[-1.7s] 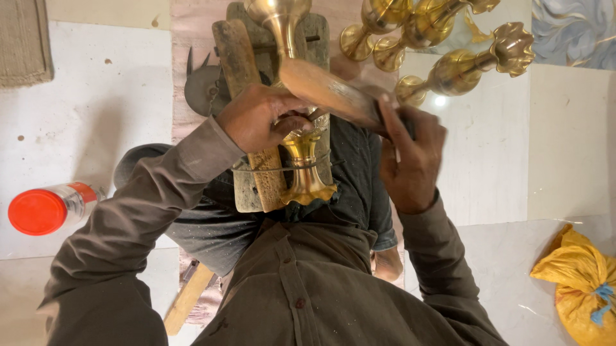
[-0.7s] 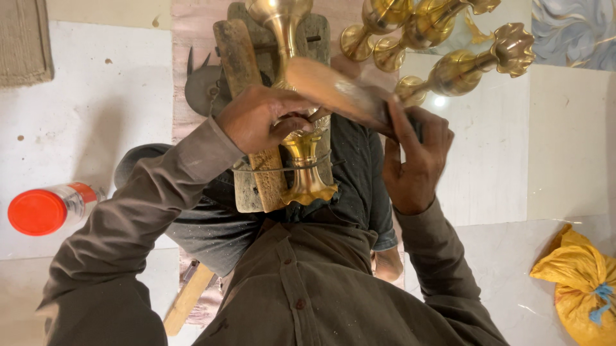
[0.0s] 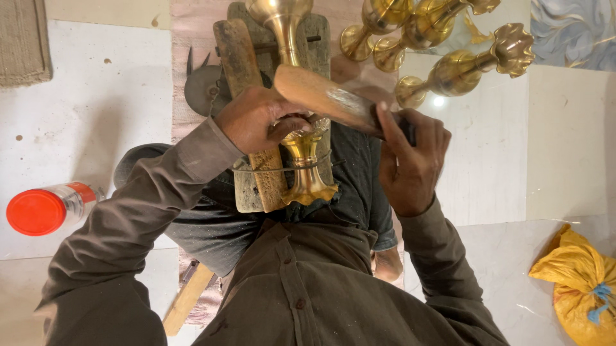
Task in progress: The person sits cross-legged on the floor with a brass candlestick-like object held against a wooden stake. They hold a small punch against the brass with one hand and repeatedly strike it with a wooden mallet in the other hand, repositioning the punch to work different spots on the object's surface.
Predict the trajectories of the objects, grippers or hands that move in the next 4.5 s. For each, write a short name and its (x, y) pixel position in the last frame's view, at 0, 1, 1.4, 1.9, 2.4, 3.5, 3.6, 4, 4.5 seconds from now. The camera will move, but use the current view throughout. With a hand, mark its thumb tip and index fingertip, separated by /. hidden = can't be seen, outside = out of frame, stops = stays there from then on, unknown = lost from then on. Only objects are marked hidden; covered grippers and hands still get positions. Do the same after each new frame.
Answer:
wooden mallet stick: (342, 104) (361, 96) (356, 101) (347, 108) (355, 106) (397, 104) (351, 104) (372, 96) (350, 99)
right hand: (384, 139)/(392, 108) (389, 142)/(399, 107) (389, 144)/(395, 112) (392, 146)/(400, 114) (393, 145)/(401, 112) (389, 144)/(405, 110) (390, 142)/(401, 109) (395, 142)/(406, 108) (391, 141)/(396, 109)

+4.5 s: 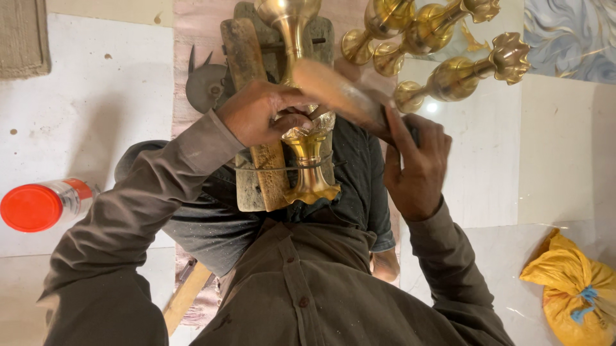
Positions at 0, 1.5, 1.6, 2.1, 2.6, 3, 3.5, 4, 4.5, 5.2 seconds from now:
wooden mallet stick: (351, 101) (363, 105) (368, 106) (350, 105) (352, 106) (355, 104) (349, 99) (351, 100) (359, 99) (355, 94)
left hand: (305, 126)/(326, 98) (306, 126)/(319, 108) (307, 126)/(323, 106) (307, 125)/(324, 103) (306, 126)/(319, 109) (304, 123)/(323, 104) (307, 122)/(323, 99) (305, 122)/(321, 104) (306, 124)/(317, 108) (306, 121)/(319, 102)
right hand: (391, 144)/(397, 112) (395, 141)/(399, 109) (397, 144)/(401, 111) (393, 141)/(397, 108) (395, 141)/(404, 108) (393, 139)/(395, 105) (392, 137)/(398, 101) (396, 138)/(405, 100) (400, 135)/(407, 99) (397, 133)/(404, 97)

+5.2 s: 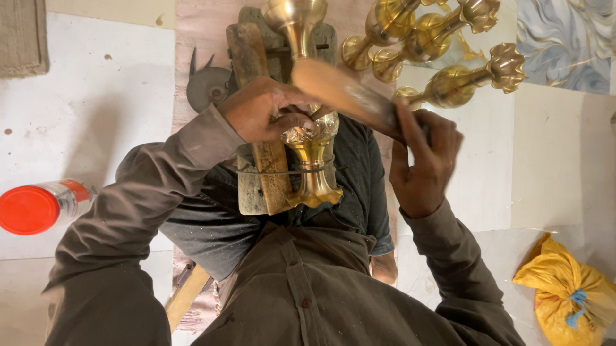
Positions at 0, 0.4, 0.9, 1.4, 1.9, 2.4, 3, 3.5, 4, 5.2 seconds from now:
wooden mallet stick: (356, 99) (350, 102) (349, 104) (356, 100) (351, 104) (363, 103) (379, 95) (380, 102) (352, 125) (317, 68)
small metal punch: (319, 113) (317, 114) (315, 115) (318, 113) (315, 116) (318, 113) (318, 112) (300, 100) (289, 117) (296, 116)
left hand: (306, 125)/(320, 107) (304, 123)/(328, 100) (305, 124)/(325, 102) (304, 123)/(322, 102) (302, 124)/(318, 108) (306, 126)/(323, 106) (300, 123)/(320, 101) (300, 107)/(309, 86) (297, 124)/(290, 98) (305, 127)/(298, 104)
right hand: (396, 138)/(404, 104) (395, 143)/(398, 106) (394, 138)/(400, 103) (397, 141)/(404, 106) (396, 139)/(407, 102) (398, 140)/(406, 103) (397, 138)/(404, 104) (391, 151)/(407, 113) (362, 167)/(374, 139) (366, 79)/(364, 59)

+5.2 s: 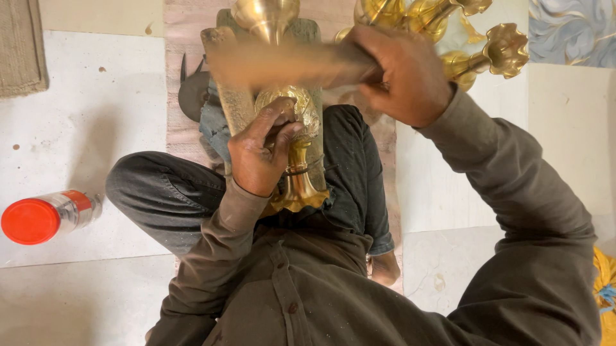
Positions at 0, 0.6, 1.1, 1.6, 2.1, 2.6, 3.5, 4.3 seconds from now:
wooden mallet stick: (303, 65) (317, 44) (302, 64) (293, 102) (302, 93) (304, 96) (313, 81) (310, 88)
small metal punch: (286, 116) (290, 117) (292, 117) hidden hidden hidden (298, 115) (299, 116)
left hand: (296, 127)/(286, 104) (297, 126)/(289, 103) (295, 127)/(291, 105) (295, 127)/(289, 111) (297, 127)/(292, 113) (297, 126)/(293, 104) (300, 128)/(298, 105) (303, 128)/(300, 109)
right hand: (355, 73)/(351, 52) (345, 82)/(350, 61) (343, 89)/(342, 60) (341, 82)/(337, 72) (356, 87)/(356, 73) (349, 88)/(353, 73) (358, 88)/(353, 68) (352, 89)/(359, 72)

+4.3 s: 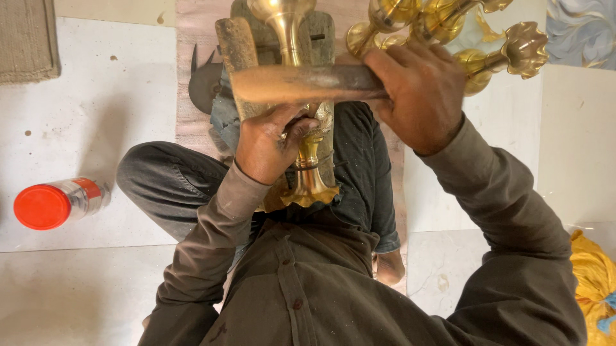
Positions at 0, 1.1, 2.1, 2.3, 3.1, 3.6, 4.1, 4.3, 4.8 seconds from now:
wooden mallet stick: (322, 83) (332, 75) (347, 62) (344, 55) (363, 48) (329, 88) (330, 83) (370, 45) (330, 79)
left hand: (313, 123)/(311, 104) (315, 123)/(313, 97) (309, 122)/(307, 90) (310, 122)/(309, 96) (312, 122)/(310, 92) (310, 123)/(308, 98) stops
right hand: (365, 85)/(372, 67) (375, 82)/(380, 64) (382, 75)/(394, 56) (372, 85)/(382, 63) (381, 81)/(396, 62) (370, 86)/(374, 67) (372, 94)/(380, 71) (373, 88)/(380, 63) (373, 89)/(372, 64)

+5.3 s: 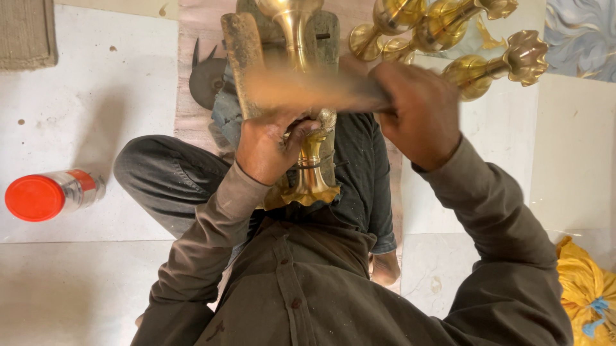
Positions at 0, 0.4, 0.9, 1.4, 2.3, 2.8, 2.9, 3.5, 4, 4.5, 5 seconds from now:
wooden mallet stick: (329, 90) (335, 77) (328, 87) (334, 89) (334, 87) (333, 93) (345, 97) (375, 105) (349, 153) (384, 152) (401, 156)
small metal punch: (313, 114) (313, 111) (313, 113) (313, 113) (312, 114) (313, 117) (310, 121) (265, 72) (341, 115) (344, 127) (346, 128)
left hand: (312, 125)/(310, 99) (311, 124)/(311, 96) (311, 123)/(309, 103) (313, 123)/(311, 98) (311, 125)/(313, 107) (310, 128)/(311, 109) (307, 129)/(314, 106) (284, 92)/(278, 62) (322, 124)/(350, 104) (318, 130)/(354, 118) (322, 134)/(356, 121)
right hand: (374, 92)/(376, 80) (373, 94)/(387, 77) (369, 92)/(377, 78) (379, 87)/(385, 81) (381, 98)/(387, 84) (380, 103)/(387, 91) (385, 105)/(386, 90) (367, 144)/(386, 121) (344, 189)/(363, 160) (365, 191)/(384, 159) (386, 181)/(413, 157)

